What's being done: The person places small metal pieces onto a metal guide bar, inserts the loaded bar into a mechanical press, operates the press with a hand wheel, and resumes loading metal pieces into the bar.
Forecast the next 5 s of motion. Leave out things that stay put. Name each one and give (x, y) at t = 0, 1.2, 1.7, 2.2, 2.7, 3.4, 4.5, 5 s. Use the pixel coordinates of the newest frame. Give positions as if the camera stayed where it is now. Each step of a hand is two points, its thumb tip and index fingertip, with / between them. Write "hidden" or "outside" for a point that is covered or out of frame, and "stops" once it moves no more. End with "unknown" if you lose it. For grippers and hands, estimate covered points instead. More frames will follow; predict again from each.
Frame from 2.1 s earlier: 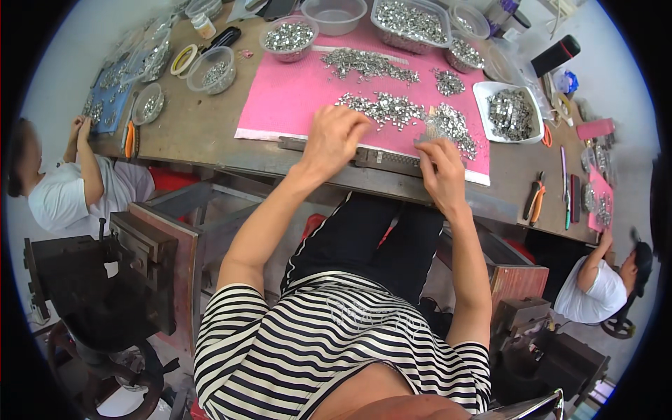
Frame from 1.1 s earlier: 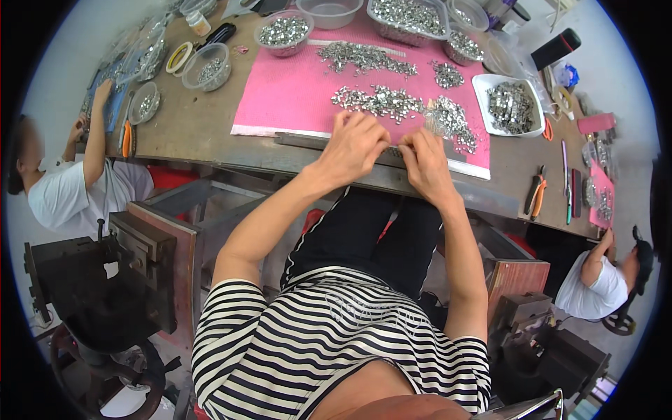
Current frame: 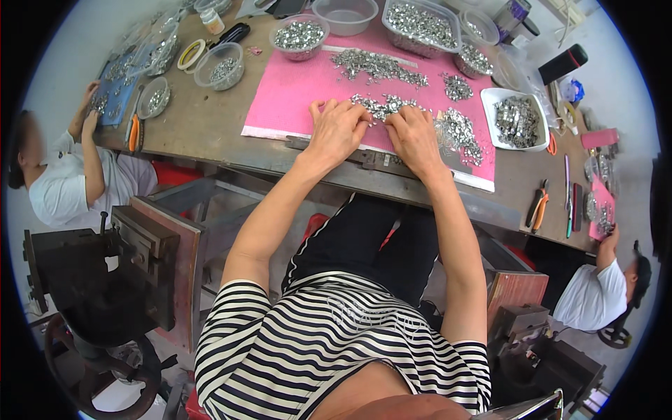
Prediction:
hinged metal guide bar: (372, 160) (372, 160) (382, 160) (397, 164) (394, 164) (389, 161) (376, 160) (376, 160)
left hand: (365, 123)/(364, 118) (400, 165)/(401, 158) (396, 166)/(398, 159) (393, 161)/(395, 153) (406, 165)/(403, 150) (396, 162)/(390, 147) (374, 133)/(374, 129) (373, 122)/(369, 119)
right hand: (389, 125)/(390, 122) (418, 167)/(420, 161) (418, 177)/(419, 171) (399, 182)/(402, 178) (424, 164)/(428, 162) (426, 144)/(427, 140) (409, 167)/(410, 162) (391, 126)/(390, 123)

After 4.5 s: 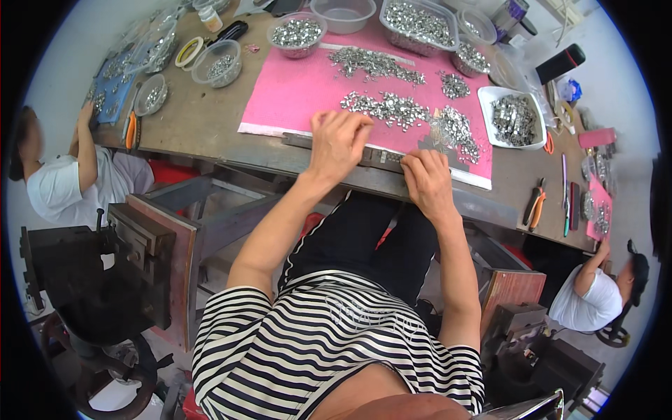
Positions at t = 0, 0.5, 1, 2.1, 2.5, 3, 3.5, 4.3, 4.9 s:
left hand: (370, 131)/(369, 126) (369, 119)/(365, 116) (376, 130)/(375, 128) (401, 159)/(402, 151) (370, 167)/(362, 152) (370, 165)/(363, 150) (400, 148)/(398, 120) (388, 138)/(384, 135) (387, 158)/(385, 151)
right hand: (405, 165)/(406, 159) (386, 124)/(386, 120) (415, 147)/(419, 145) (430, 168)/(433, 161) (424, 182)/(437, 169) (429, 180)/(440, 166) (413, 132)/(410, 119) (407, 139)/(411, 137) (398, 156)/(401, 153)

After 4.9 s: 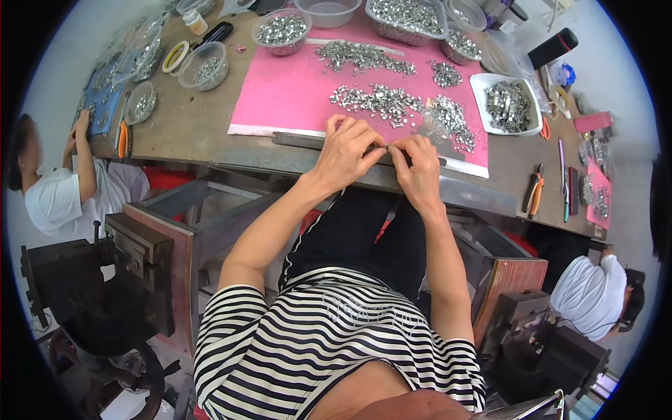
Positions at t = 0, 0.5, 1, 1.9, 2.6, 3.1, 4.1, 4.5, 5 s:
left hand: (382, 151)/(379, 144) (375, 132)/(376, 129) (384, 117)/(381, 114) (382, 119)/(378, 116) (378, 150)/(375, 143) (378, 149)/(379, 143) (389, 146)/(390, 142) (390, 120)/(385, 117) (390, 123)/(389, 120)
right hand: (392, 148)/(396, 146) (394, 126)/(395, 121) (393, 134)/(398, 132) (403, 125)/(405, 123) (404, 153)/(406, 148) (396, 126)/(399, 123) (409, 147)/(409, 143) (411, 129)/(416, 127) (409, 149)/(410, 146)

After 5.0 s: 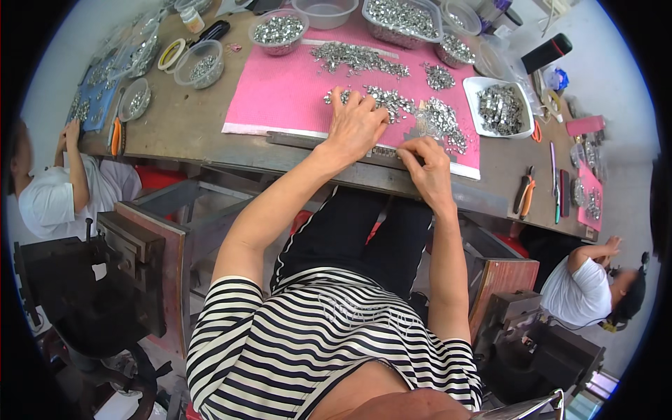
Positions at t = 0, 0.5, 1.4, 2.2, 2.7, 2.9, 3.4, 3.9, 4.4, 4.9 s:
left hand: (383, 124)/(382, 121) (383, 126)/(380, 122) (378, 121)/(375, 116) (381, 120)/(375, 117) (373, 116)/(372, 114) (371, 117)/(370, 114) (372, 114)/(369, 111) (394, 150)/(393, 145) (399, 154)/(398, 149) (402, 153)/(403, 148)
right hand: (401, 150)/(403, 147) (399, 123)/(403, 122) (405, 142)/(410, 140) (402, 117)/(407, 115) (412, 155)/(412, 151) (412, 147)/(413, 143) (409, 112)/(415, 113) (408, 136)/(413, 137) (415, 152)/(419, 151) (415, 156)/(416, 152)

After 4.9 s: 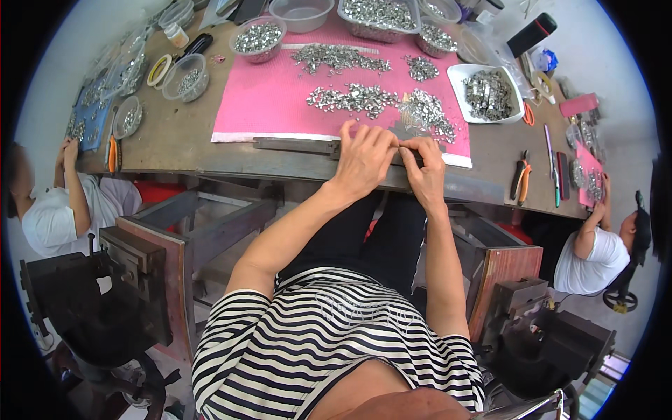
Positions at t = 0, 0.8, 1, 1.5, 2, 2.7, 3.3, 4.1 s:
hinged metal guide bar: (353, 150) (342, 149) (353, 150) (381, 156) (378, 159) (371, 160) stops
left hand: (390, 147)/(390, 143) (280, 155)/(275, 131) (319, 171)/(324, 139) (382, 158)/(387, 140) (381, 164)/(394, 147) (382, 75)/(374, 73) (377, 76)/(375, 75) (392, 156)/(391, 152)
right hand: (403, 149)/(405, 146) (386, 143)/(396, 138) (396, 141)/(401, 139) (423, 157)/(423, 151) (435, 109)/(434, 103) (428, 85)/(428, 83) (427, 86)/(429, 85) (425, 150)/(428, 147)

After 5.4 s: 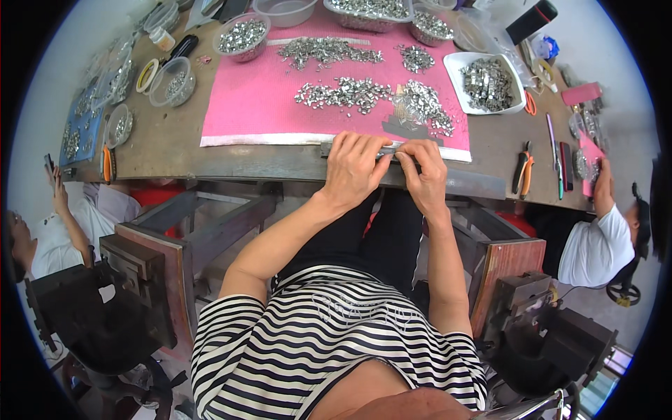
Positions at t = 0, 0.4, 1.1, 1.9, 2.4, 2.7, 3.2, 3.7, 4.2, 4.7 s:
left hand: (386, 157)/(385, 144) (387, 158)/(386, 143) (387, 156)/(386, 141) (381, 107)/(383, 100) (373, 62)/(370, 57) (371, 84)/(378, 79) (379, 127)/(374, 124) (376, 126)/(375, 124) (378, 146)/(376, 142) (380, 154)/(380, 150)
right hand: (401, 153)/(403, 150) (401, 154)/(403, 149) (401, 153)/(404, 149) (412, 110)/(409, 101) (387, 64)/(389, 61) (397, 118)/(399, 118) (395, 131)/(400, 129) (394, 152)/(397, 152) (392, 154)/(394, 151) (414, 153)/(414, 146)

